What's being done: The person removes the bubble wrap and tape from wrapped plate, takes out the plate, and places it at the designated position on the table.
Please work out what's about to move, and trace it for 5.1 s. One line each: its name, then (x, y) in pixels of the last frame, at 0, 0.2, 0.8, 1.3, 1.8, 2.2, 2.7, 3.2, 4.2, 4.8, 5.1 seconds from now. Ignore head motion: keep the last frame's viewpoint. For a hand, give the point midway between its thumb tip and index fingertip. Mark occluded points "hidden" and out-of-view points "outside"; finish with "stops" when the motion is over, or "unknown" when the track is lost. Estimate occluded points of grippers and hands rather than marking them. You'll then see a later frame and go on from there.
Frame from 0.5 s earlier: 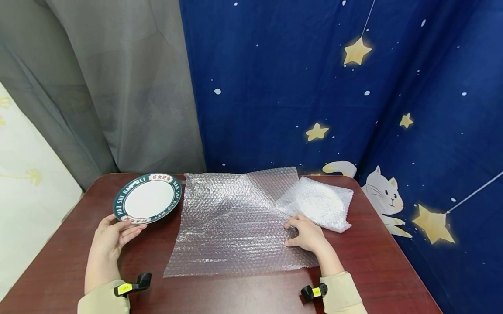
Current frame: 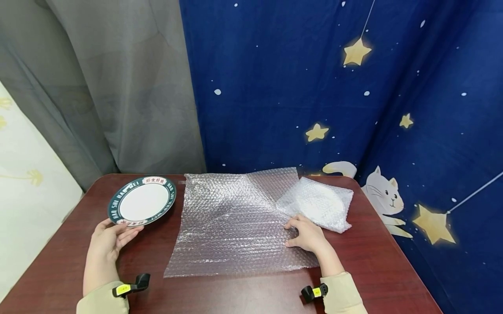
left hand: (115, 219) (115, 221) (112, 225) (115, 226) (114, 227) (115, 226) (122, 228) (134, 229) (147, 223) (186, 211) (206, 209)
right hand: (281, 238) (281, 238) (281, 238) (281, 238) (281, 238) (280, 238) (281, 238) (282, 236) (297, 225) (316, 210) (325, 205)

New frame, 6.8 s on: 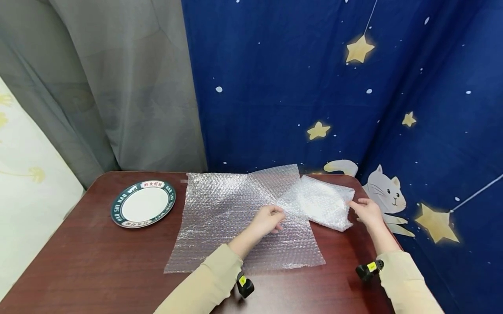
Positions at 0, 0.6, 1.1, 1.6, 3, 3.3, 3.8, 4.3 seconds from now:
left hand: (281, 215) (293, 215) (300, 215) (307, 217) (314, 219) (313, 219) (315, 219) (316, 215)
right hand: (351, 203) (354, 202) (352, 200) (350, 200) (341, 212) (341, 212) (344, 214) (349, 214)

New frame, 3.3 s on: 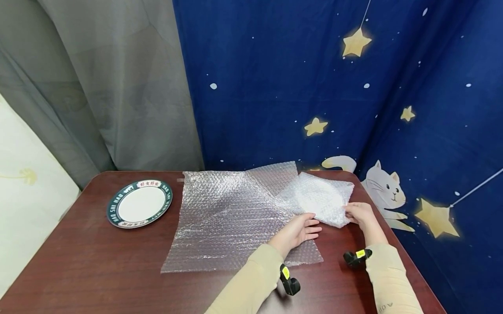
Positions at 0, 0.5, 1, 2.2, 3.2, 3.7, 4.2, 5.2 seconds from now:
bubble-wrapped plate: (320, 199) (322, 198) (326, 196) (336, 193) (339, 190) (341, 188) (332, 190) (310, 190)
left hand: (311, 216) (313, 216) (314, 212) (321, 210) (321, 207) (321, 204) (310, 204) (290, 205)
right hand: (339, 209) (343, 211) (347, 211) (358, 213) (362, 213) (363, 212) (355, 212) (333, 212)

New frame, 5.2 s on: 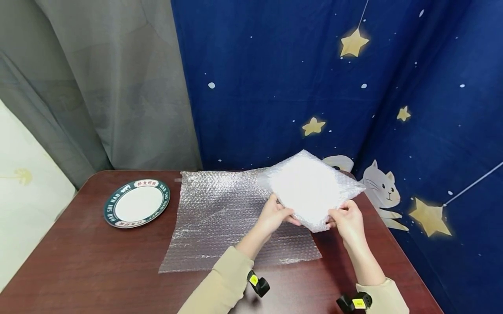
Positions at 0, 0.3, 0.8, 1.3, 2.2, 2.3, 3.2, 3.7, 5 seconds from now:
bubble-wrapped plate: (308, 189) (300, 190) (286, 187) (273, 188) (256, 193) (255, 194) (244, 201) stops
left hand: (288, 204) (279, 205) (266, 205) (252, 205) (236, 211) (235, 211) (223, 216) stops
right hand: (330, 212) (321, 211) (308, 208) (294, 207) (276, 211) (274, 212) (263, 218) stops

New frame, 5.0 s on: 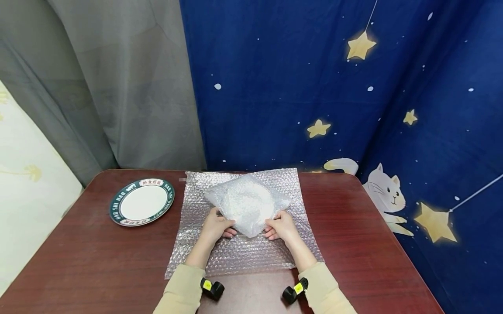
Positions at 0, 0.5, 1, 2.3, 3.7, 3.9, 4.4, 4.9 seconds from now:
right hand: (265, 222) (266, 222) (269, 219) (250, 205) (231, 214) (231, 215) (230, 217) (232, 220)

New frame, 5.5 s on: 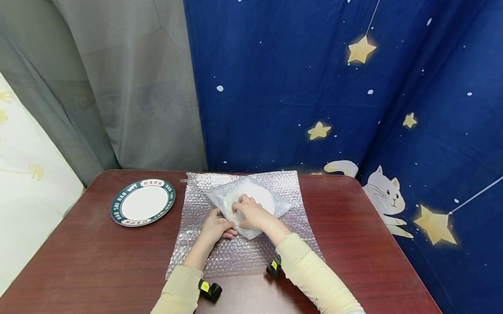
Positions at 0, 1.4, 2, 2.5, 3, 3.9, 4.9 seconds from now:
left hand: (223, 216) (224, 217) (225, 217) (225, 217) (220, 214) (210, 200) (208, 198)
right hand: (233, 220) (239, 218) (249, 222) (253, 218) (257, 212) (271, 197) (283, 194)

